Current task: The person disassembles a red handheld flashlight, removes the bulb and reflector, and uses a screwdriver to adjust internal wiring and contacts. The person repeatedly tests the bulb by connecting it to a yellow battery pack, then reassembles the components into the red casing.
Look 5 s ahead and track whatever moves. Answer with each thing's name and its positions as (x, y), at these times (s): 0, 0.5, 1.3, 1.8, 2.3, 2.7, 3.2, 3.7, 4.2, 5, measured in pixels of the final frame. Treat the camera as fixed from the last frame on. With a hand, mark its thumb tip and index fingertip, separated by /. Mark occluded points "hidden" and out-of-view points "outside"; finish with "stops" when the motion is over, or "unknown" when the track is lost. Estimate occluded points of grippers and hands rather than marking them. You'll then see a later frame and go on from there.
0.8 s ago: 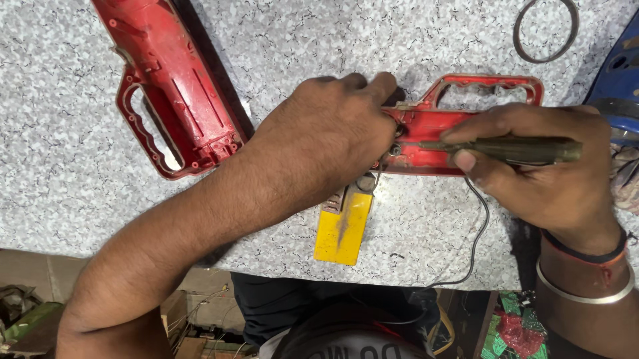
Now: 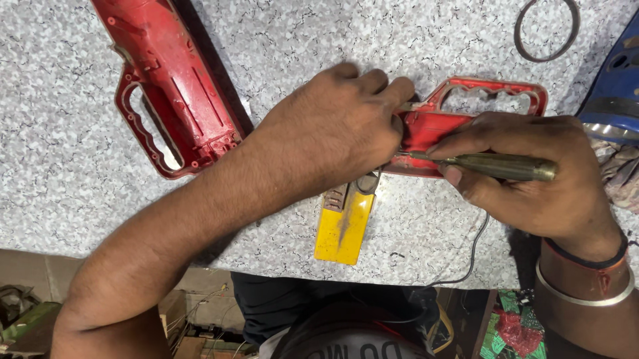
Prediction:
red flashlight casing half with wiring: (437, 138) (431, 139) (431, 149) (439, 158) (437, 157) (433, 155) (424, 146) (430, 152) (426, 149) (433, 183)
translucent olive tester screwdriver: (484, 164) (484, 162) (509, 155) (531, 144) (533, 143) (467, 151) (438, 135) (471, 150) (436, 172) (478, 180)
left hand: (367, 153)/(361, 128) (346, 149)/(348, 128) (351, 149)/(336, 132) (356, 158)/(375, 141) (353, 165)/(377, 139) (380, 177)/(374, 147) (375, 163)/(377, 150) (360, 181)/(384, 156) (366, 184)/(388, 161) (365, 241)/(378, 180)
right hand: (453, 172)/(447, 151) (454, 172)/(445, 150) (475, 163)/(464, 138) (488, 146)/(478, 132) (481, 145)/(465, 145) (427, 168)/(445, 142) (399, 141)/(423, 123) (419, 179)/(445, 148) (407, 190)/(415, 161) (434, 210)/(447, 165)

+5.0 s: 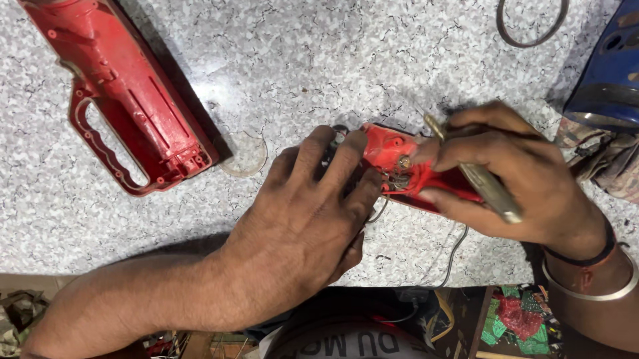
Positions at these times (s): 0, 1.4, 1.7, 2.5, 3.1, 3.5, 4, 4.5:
red flashlight casing half with wiring: (424, 175) (432, 150) (430, 148) (427, 155) stops
translucent olive tester screwdriver: (471, 170) (524, 115) (525, 109) (542, 116) (543, 111) (541, 110) (537, 109) (547, 119)
round silver reflector: (339, 134) (391, 31) hidden hidden hidden (297, 85) stops
left hand: (357, 238)/(368, 174) (391, 118)/(391, 26) (369, 87)/(394, 46) (391, 137)/(373, 135) (413, 188)/(406, 114) (403, 183)/(405, 117) (389, 175)/(393, 128) (396, 189)/(393, 138)
right hand: (427, 203)/(439, 155) (462, 142)/(510, 103) (458, 138)/(512, 100) (449, 146)/(509, 123) (456, 143)/(517, 118) (459, 146)/(514, 118) (453, 143)/(515, 114) (458, 152)/(505, 128)

